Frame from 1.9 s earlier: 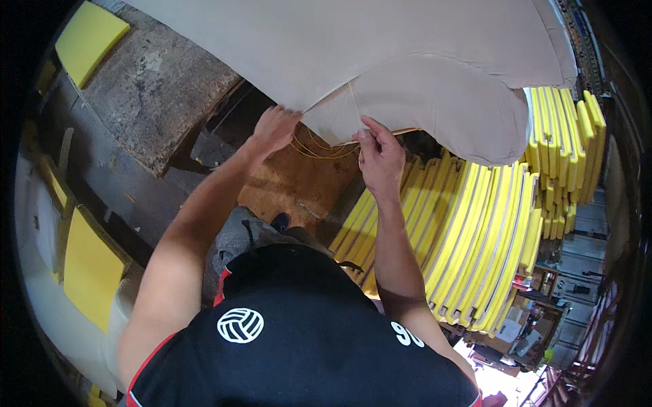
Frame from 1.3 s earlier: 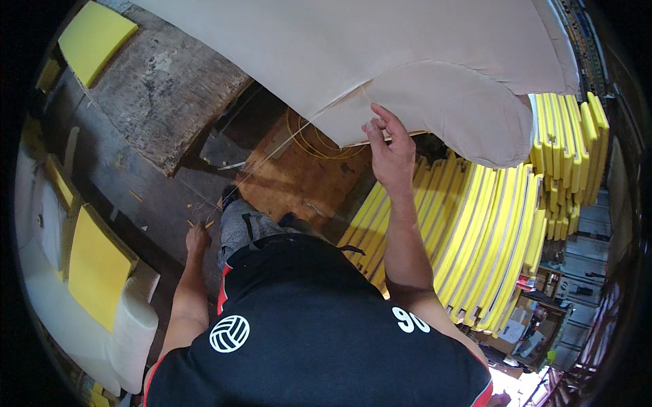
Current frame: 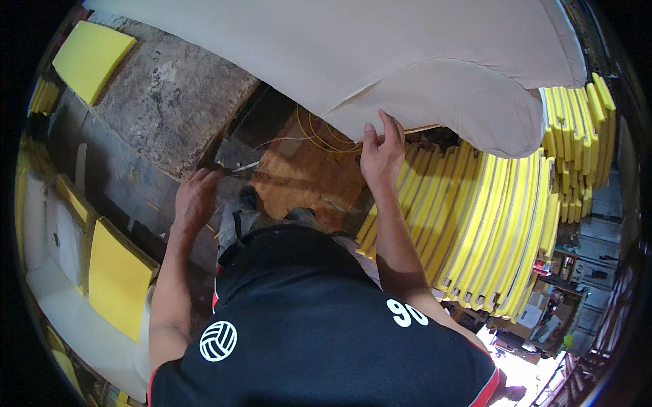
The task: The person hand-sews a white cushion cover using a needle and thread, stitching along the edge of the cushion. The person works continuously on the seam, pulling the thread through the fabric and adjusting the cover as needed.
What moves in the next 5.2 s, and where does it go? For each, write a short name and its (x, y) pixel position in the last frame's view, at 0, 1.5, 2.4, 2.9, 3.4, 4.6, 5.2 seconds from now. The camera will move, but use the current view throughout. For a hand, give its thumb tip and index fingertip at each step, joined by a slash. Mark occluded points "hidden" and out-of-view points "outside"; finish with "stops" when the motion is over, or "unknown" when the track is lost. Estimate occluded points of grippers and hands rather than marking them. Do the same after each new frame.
white sewing thread: (273, 141) (380, 80) (378, 80) (380, 80) (381, 80) (380, 81) (383, 90)
left hand: (212, 188)/(219, 175) (367, 79)/(366, 82) (368, 80)/(366, 82) (369, 81)/(368, 84) (370, 82)/(367, 85) (370, 82)/(368, 86) (375, 97)/(372, 92)
right hand: (364, 129)/(374, 115) (394, 97)/(392, 90) (386, 95)/(382, 90) (388, 91)/(387, 85) (390, 96)/(386, 90) (386, 90)/(387, 85) (389, 86)/(390, 81)

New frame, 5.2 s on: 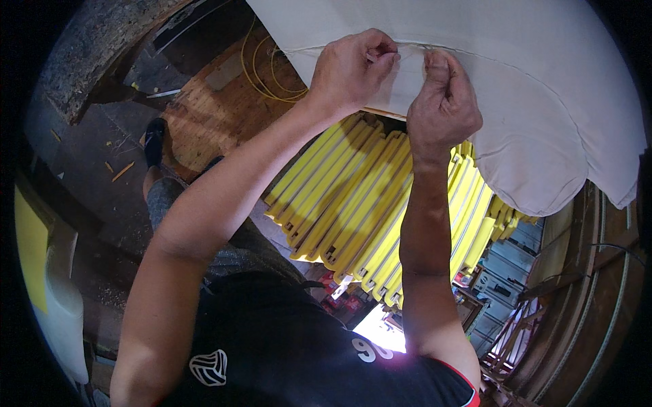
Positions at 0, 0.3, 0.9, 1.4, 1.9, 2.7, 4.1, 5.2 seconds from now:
white sewing thread: (410, 53) (413, 74) (355, 144) (396, 37) (399, 37) (234, 80) (212, 90) (276, 180)
left hand: (395, 57)/(391, 47) (403, 79)/(403, 67) (375, 56)/(374, 52) (383, 44)/(374, 38) (384, 47)/(370, 44) (124, 194)/(121, 189) (95, 146)/(92, 143) (158, 163)/(162, 154)
right hand: (439, 56)/(438, 50) (435, 49)/(429, 46) (430, 74)/(438, 58) (418, 65)/(419, 45) (424, 76)/(426, 60) (449, 126)/(450, 96) (303, 117)/(333, 101) (532, 229)/(534, 209)

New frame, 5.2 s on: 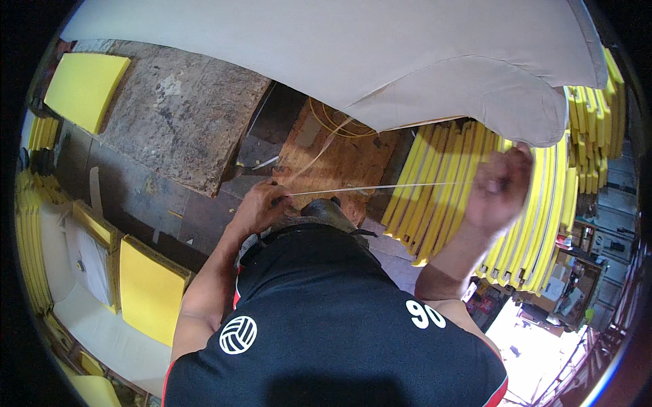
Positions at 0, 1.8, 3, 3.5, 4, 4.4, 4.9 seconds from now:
white sewing thread: (351, 188) (396, 83) stops
left hand: (289, 203)/(290, 198) (384, 75)/(378, 85) stops
right hand: (515, 159)/(515, 144) (415, 91)/(410, 84) (411, 86)/(409, 80) (412, 89)/(405, 84) (410, 90)/(405, 85) (411, 87)/(407, 82) (410, 80)/(407, 75)

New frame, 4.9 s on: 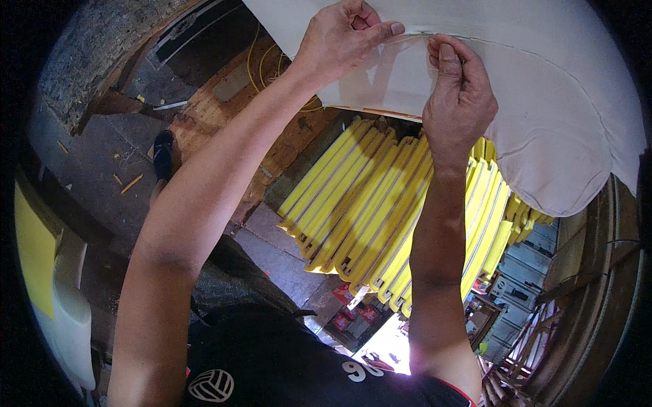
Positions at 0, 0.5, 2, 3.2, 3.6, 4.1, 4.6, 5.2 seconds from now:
white sewing thread: (412, 39) (410, 46) (393, 36) (234, 81) (220, 104) (164, 142) (161, 124) (175, 123)
left hand: (400, 26)/(376, 32) (391, 31)/(375, 32) (375, 40)/(375, 47) (147, 159)/(140, 152) (109, 219)/(105, 216) (84, 294)/(81, 297) (62, 199)/(60, 203) (136, 133)/(135, 130)
right hand: (444, 47)/(438, 40) (446, 38)/(438, 34) (413, 62)/(419, 47) (435, 122)/(432, 94) (394, 83)/(408, 70) (330, 51)/(325, 32) (336, 58)/(339, 47) (242, 109)/(261, 82)

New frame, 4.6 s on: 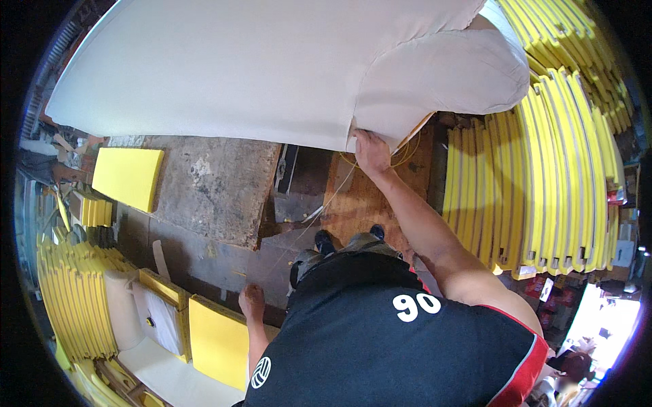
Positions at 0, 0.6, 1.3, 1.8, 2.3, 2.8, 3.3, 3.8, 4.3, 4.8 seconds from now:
white sewing thread: (308, 226) (307, 218) (340, 179) (383, 228) (331, 171) (349, 187) (373, 197) (405, 211) (368, 183) (351, 212)
left hand: (257, 287)/(256, 290) (292, 229)/(291, 229) (351, 224)/(356, 217) (317, 225)/(321, 219) (312, 194)/(309, 193) (313, 226)/(306, 223) (440, 211)/(443, 209) (443, 232)/(441, 232) (397, 213)/(398, 213) (397, 216)/(399, 217)
right hand: (359, 138)/(355, 131) (329, 197)/(330, 181) (393, 182)/(391, 170) (504, 202)/(509, 190) (369, 226)/(371, 214) (402, 238)/(401, 232) (448, 224)/(449, 221) (442, 248)/(446, 245) (396, 283)/(398, 282) (343, 338)/(346, 342)

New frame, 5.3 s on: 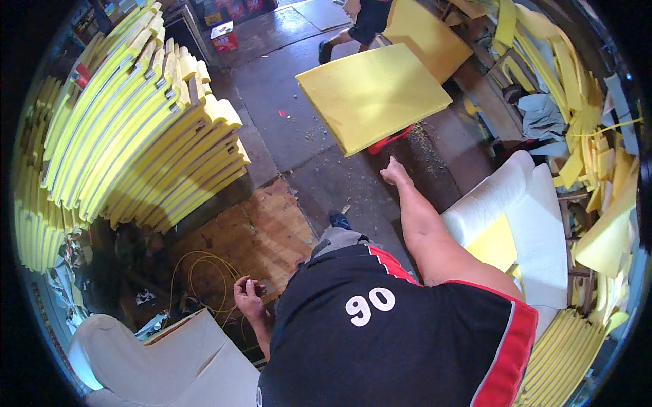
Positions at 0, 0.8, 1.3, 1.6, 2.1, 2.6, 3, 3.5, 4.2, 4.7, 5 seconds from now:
white sewing thread: (234, 328) (247, 303) (253, 305) (244, 305) (227, 320) (227, 331) (257, 231) (244, 276) (205, 300) (239, 305) hidden
left hand: (247, 280)/(247, 277) (271, 231)/(271, 228) (276, 233)/(275, 230) (265, 240)/(263, 238) (248, 261)/(248, 259) (256, 282)/(257, 279) (259, 299)/(259, 296) (259, 299)/(258, 299) (238, 300)/(232, 304) (331, 288)/(334, 286) (354, 273)/(355, 271)
right hand: (381, 172)/(394, 157) (361, 197)/(361, 194) (339, 176)/(340, 172) (280, 213)/(275, 210) (244, 256)/(243, 255) (230, 183)/(230, 185) (246, 114)/(244, 111) (202, 150)/(202, 147) (195, 260)/(194, 265) (228, 325)/(233, 326) (270, 356)/(273, 355)

